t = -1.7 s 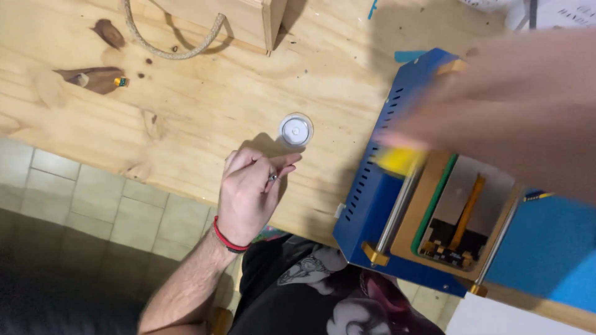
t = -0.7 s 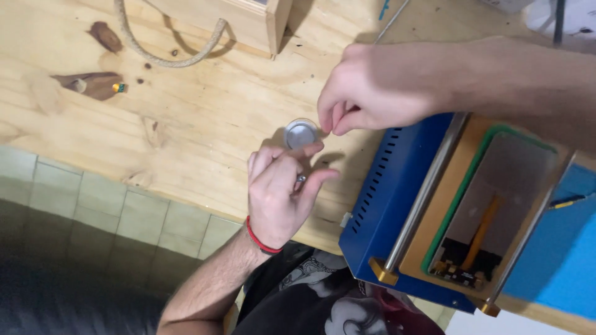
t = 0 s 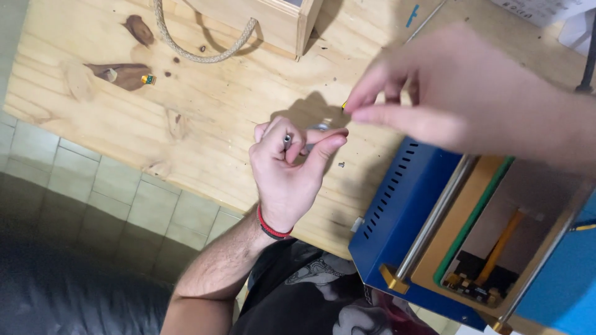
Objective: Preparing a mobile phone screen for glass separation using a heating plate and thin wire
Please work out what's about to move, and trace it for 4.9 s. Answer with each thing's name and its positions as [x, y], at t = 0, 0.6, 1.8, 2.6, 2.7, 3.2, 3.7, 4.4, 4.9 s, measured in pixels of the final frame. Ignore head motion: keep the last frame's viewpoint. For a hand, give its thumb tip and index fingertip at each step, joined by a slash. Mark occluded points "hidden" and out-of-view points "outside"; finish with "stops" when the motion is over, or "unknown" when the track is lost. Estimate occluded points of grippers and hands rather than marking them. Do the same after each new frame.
metal rod wire handle: [288, 140] [307, 160] [260, 182] [263, 193] [265, 195] [241, 149] [240, 146] [249, 139] [250, 136]
left hand: [342, 133]/[293, 161] [346, 141]/[307, 178] [304, 139]/[269, 179] [308, 157]/[274, 187] [309, 154]/[274, 187] [302, 138]/[257, 164] [295, 133]/[254, 159] [314, 132]/[262, 158] [311, 134]/[255, 152]
right hand: [357, 116]/[344, 116] [340, 148]/[339, 150] [321, 147]/[318, 151] [330, 140]/[353, 104] [330, 139]/[354, 103] [322, 141]/[325, 128] [321, 136]/[331, 118] [319, 139]/[325, 111] [317, 147]/[302, 129]

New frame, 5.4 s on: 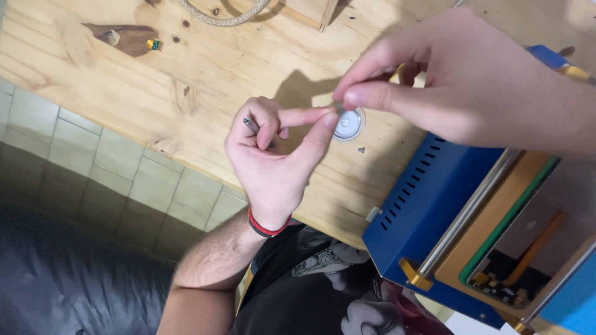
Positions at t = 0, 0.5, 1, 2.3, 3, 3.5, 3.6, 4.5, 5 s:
metal rod wire handle: [256, 129] [254, 137] [257, 120] [226, 145] [245, 127] [255, 127] [255, 127] [262, 131] [264, 128]
small metal screw: [339, 106] hidden hidden hidden hidden [329, 123] [329, 123] hidden hidden
left hand: [331, 115]/[273, 145] [332, 121]/[276, 155] [316, 115]/[265, 136] [293, 116]/[251, 155] [317, 119]/[261, 145] [319, 122]/[266, 144] [319, 123]/[266, 145] [322, 126]/[270, 147] [324, 126]/[272, 145]
right hand: [350, 94]/[337, 94] [337, 116]/[328, 106] [333, 122]/[331, 109] [334, 104]/[335, 114] [337, 128]/[330, 103] [337, 115]/[338, 116] [338, 117]/[339, 115] [335, 123]/[319, 99] [335, 128]/[311, 101]

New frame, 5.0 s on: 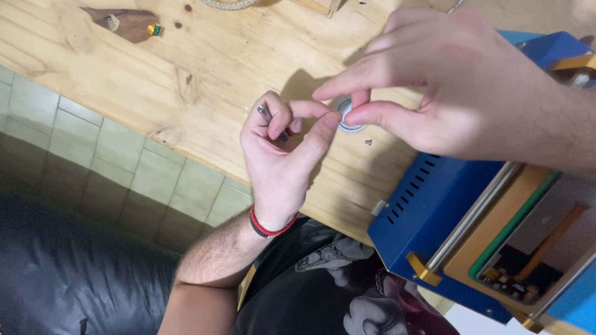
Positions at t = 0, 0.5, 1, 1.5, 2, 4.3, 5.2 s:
metal rod wire handle: [270, 120] [269, 123] [278, 116] [332, 118] [336, 117] [336, 120] [334, 125]
left hand: [332, 119]/[278, 138] [332, 120]/[278, 139] [325, 131]/[293, 141] [327, 126]/[346, 119] [330, 126]/[349, 112] [337, 124]/[343, 115] [343, 131]/[337, 126]
right hand: [344, 120]/[319, 92] [341, 109]/[332, 114] [348, 95]/[353, 106] [353, 97]/[362, 110] [356, 100]/[362, 104] [563, 62]/[554, 47] [374, 156]/[405, 147]

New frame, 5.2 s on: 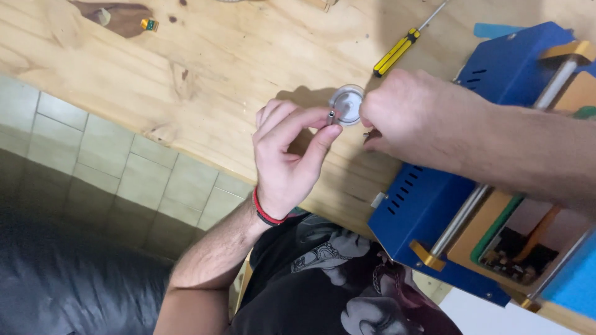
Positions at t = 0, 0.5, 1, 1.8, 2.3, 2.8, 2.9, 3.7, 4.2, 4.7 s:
metal rod wire handle: [331, 118] [327, 118] [335, 121] [340, 125] [338, 124] [342, 128] [340, 127] [342, 122] [343, 125] [345, 128]
small metal screw: [367, 136] [366, 107] [348, 115] [346, 119] [345, 118] [349, 118] [350, 118] [358, 118] [355, 120] hidden
left hand: [340, 124]/[334, 119] [335, 126]/[333, 117] [339, 129]/[338, 116] [341, 131]/[342, 120] [340, 131]/[342, 119] [343, 133]/[346, 120] [342, 132]/[346, 119] [344, 131]/[344, 119] [348, 134]/[344, 121] [347, 134]/[348, 121]
right hand: [368, 150]/[398, 140] [368, 111]/[376, 105] [349, 122]/[361, 115] [348, 106]/[351, 111] [347, 112]/[350, 113] [352, 110]/[357, 121] [350, 112]/[354, 123] [362, 107]/[365, 108] [355, 116]/[361, 115] [348, 121]/[356, 118]

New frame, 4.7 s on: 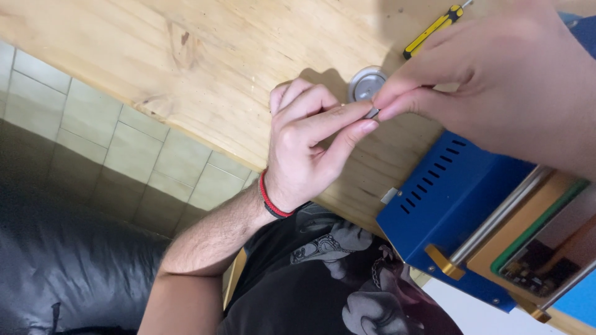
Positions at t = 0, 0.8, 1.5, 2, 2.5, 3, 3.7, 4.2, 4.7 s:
metal rod wire handle: [371, 114] [367, 105] [303, 114] [292, 125] [284, 105] [280, 107] [291, 118] [285, 107] [273, 114]
small metal screw: hidden hidden hidden hidden [361, 103] hidden hidden hidden [347, 97]
left hand: [373, 121]/[374, 106] [362, 113]/[372, 102] [363, 122]/[312, 135] [366, 105]/[306, 143] [353, 110]/[297, 125] [338, 105]/[293, 125] [335, 106]/[301, 136] [335, 100]/[296, 127] [334, 99]/[292, 130]
right hand: [376, 106]/[384, 103] [399, 83]/[357, 56] [381, 88]/[383, 101] [379, 100]/[374, 108] [382, 103]/[392, 118] [385, 98]/[394, 113] [388, 98]/[363, 81] [400, 48]/[388, 95] [351, 100]/[345, 93]

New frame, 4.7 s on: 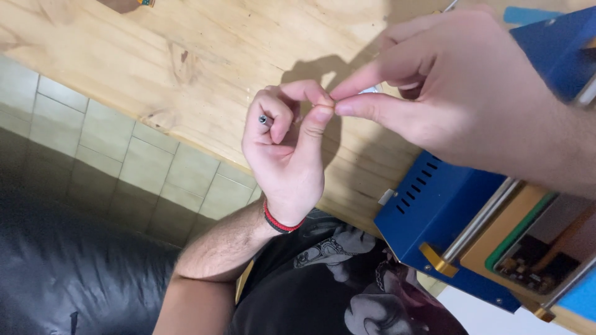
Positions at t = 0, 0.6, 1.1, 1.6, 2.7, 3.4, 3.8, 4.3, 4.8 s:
metal rod wire handle: [265, 121] [238, 135] [255, 114] [259, 121] [254, 150] [265, 172] [255, 142] [286, 112] [291, 114]
small metal screw: [333, 102] [340, 93] [345, 85] hidden hidden hidden hidden hidden hidden
left hand: [322, 105]/[284, 135] [305, 107]/[260, 145] [333, 101]/[276, 134] [336, 106]/[281, 140] [330, 111]/[280, 158] [336, 115]/[288, 167] [337, 113]/[288, 155] [343, 114]/[295, 129] [362, 123]/[301, 136]
right hand: [338, 105]/[333, 99] [352, 85]/[357, 104] [356, 78]/[362, 105] [346, 114]/[346, 83] [342, 120]/[348, 92] [347, 107]/[348, 97] [352, 116]/[354, 91] [356, 108]/[348, 90] [369, 92]/[373, 96]

